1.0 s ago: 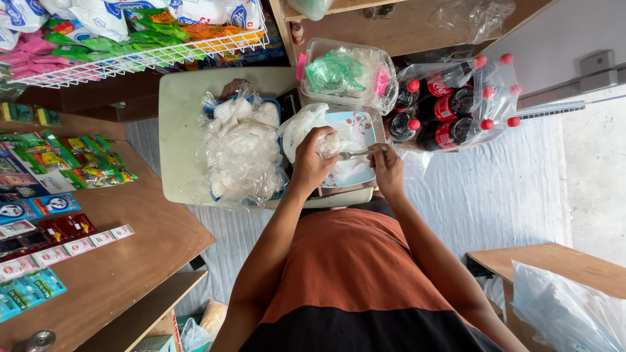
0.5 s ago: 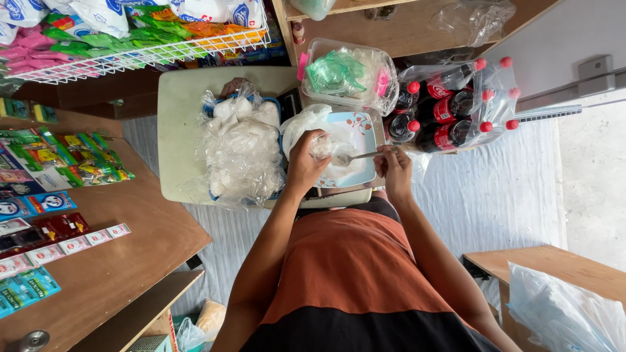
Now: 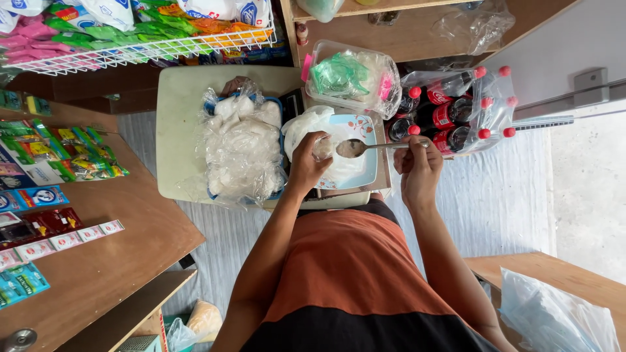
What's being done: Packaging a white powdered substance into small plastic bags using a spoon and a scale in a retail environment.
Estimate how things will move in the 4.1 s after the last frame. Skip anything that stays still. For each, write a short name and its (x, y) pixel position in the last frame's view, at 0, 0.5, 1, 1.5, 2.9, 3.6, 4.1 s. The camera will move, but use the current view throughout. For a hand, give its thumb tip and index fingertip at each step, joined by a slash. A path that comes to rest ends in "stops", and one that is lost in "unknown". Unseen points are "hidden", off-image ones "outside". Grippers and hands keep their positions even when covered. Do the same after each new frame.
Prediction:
metal spoon: (372, 147) (359, 146) (355, 157) hidden (371, 140) (373, 150) (362, 157)
white plastic supply bag of powder: (315, 130) (315, 130) (315, 130) (331, 133) (323, 131) stops
right hand: (416, 140)/(406, 143) (383, 155)/(376, 153) (360, 162)/(356, 159) (371, 154)/(368, 150) (413, 131)/(402, 135) (402, 145)/(394, 147) (376, 153)/(373, 153)

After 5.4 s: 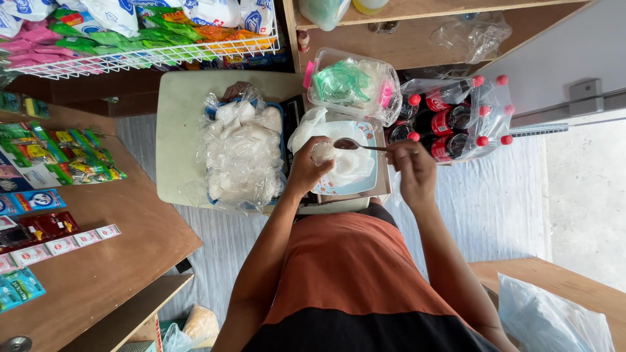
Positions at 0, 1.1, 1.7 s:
metal spoon: (367, 148) (361, 163) hidden
right hand: (393, 153)/(386, 154) (369, 151)/(369, 145) (325, 150)/(330, 146)

